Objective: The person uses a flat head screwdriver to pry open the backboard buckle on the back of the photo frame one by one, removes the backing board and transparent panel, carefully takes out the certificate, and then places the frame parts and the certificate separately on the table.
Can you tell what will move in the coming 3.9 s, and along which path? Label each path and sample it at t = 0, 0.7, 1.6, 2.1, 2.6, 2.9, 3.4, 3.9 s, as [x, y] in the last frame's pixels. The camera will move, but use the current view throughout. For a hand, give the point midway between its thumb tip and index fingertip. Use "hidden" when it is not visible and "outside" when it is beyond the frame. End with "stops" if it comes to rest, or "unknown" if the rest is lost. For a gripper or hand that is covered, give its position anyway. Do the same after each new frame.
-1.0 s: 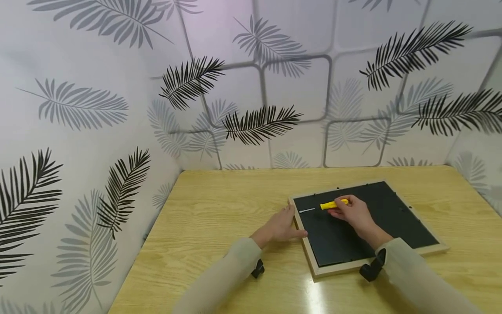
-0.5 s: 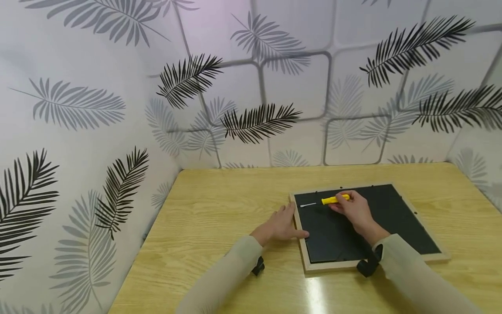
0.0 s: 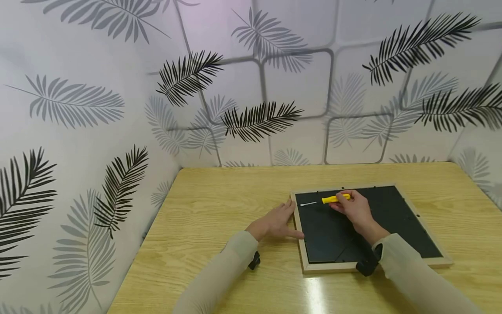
yellow-handled screwdriver: [327, 201] [324, 200] [318, 198] [320, 197] [318, 200] [315, 204] [309, 208] [321, 200]
wooden photo frame: [368, 227] [368, 226] [365, 220] [363, 217] stops
black backing board: [368, 224] [368, 223] [365, 217] [363, 215] stops
right hand: [332, 190] [327, 189] [317, 189] [320, 190] [318, 192] [315, 199] [307, 205] [321, 192]

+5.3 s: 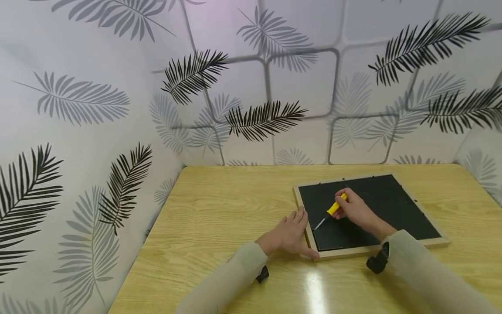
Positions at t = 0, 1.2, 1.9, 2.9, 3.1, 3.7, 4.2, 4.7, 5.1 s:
yellow-handled screwdriver: [333, 210] [327, 214] [334, 211] [335, 213] [335, 212] [335, 212] [329, 219] [330, 217] [356, 198]
wooden photo frame: [367, 215] hidden [364, 205] hidden hidden hidden hidden [363, 203] [362, 208]
black backing board: [367, 212] hidden [364, 203] hidden hidden hidden hidden [363, 201] [362, 205]
right hand: [330, 193] [324, 199] [335, 198] [334, 200] [335, 200] [335, 199] [327, 211] [329, 208] [355, 185]

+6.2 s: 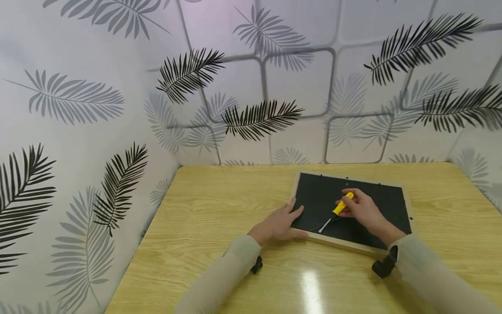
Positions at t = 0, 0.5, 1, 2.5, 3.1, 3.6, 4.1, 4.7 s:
yellow-handled screwdriver: [339, 209] [333, 207] [327, 205] [330, 207] [333, 214] [329, 214] [373, 194] [386, 210]
wooden photo frame: [351, 213] [351, 213] [351, 212] [351, 213] [352, 213] [353, 213] [347, 213] [341, 213]
black backing board: [351, 210] [351, 210] [351, 210] [351, 211] [352, 212] [353, 212] [347, 211] [341, 210]
right hand: [336, 191] [329, 189] [321, 186] [325, 184] [331, 193] [328, 192] [374, 172] [383, 186]

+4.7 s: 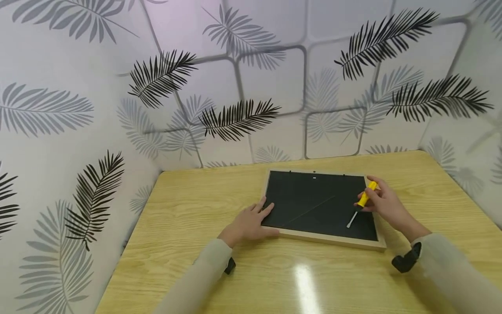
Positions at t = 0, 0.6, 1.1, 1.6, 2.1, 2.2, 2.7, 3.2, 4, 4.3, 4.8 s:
yellow-handled screwdriver: [362, 201] [342, 203] [338, 203] [333, 202] [332, 202] [332, 202] [332, 202] [329, 202] [333, 211] [345, 189] [366, 180]
wooden photo frame: [321, 207] [302, 204] stops
black backing board: [321, 204] [302, 202] stops
left hand: [275, 212] [261, 211] stops
right hand: [358, 179] [338, 182] [334, 183] [328, 182] [327, 183] [327, 182] [327, 181] [321, 180] [327, 195] [345, 171] [369, 161]

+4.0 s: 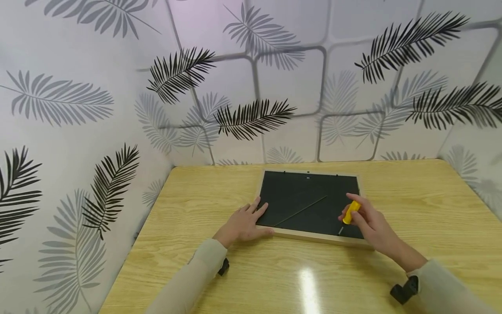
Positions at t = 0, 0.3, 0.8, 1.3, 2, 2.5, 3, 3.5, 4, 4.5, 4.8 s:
yellow-handled screwdriver: [348, 216] [363, 194] [384, 184] [396, 193] [412, 221] [415, 243] [412, 259] [415, 264] [369, 207] stops
wooden photo frame: [311, 207] [311, 207] [312, 206] [311, 206] [306, 206] [302, 205] stops
black backing board: [311, 204] [311, 204] [312, 204] [311, 204] [306, 203] [302, 203] stops
right hand: [341, 199] [362, 176] [386, 167] [397, 183] [401, 215] [395, 236] [390, 248] [389, 251] [359, 219] [303, 193] [294, 191]

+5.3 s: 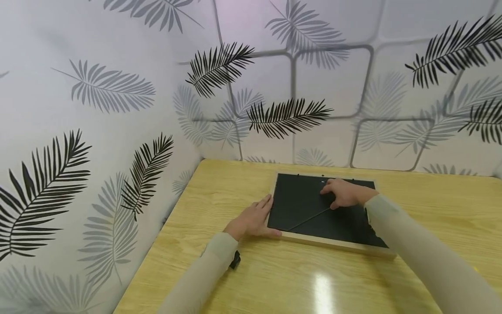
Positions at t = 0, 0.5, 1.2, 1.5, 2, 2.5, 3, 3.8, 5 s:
black backing board: [327, 209] [326, 207] [326, 207] [327, 210] [328, 210] [329, 207] [332, 207] [340, 212] [339, 212]
right hand: [320, 198] [321, 194] [319, 196] [319, 198] [320, 198] [320, 196] [324, 195] [335, 199] [376, 209]

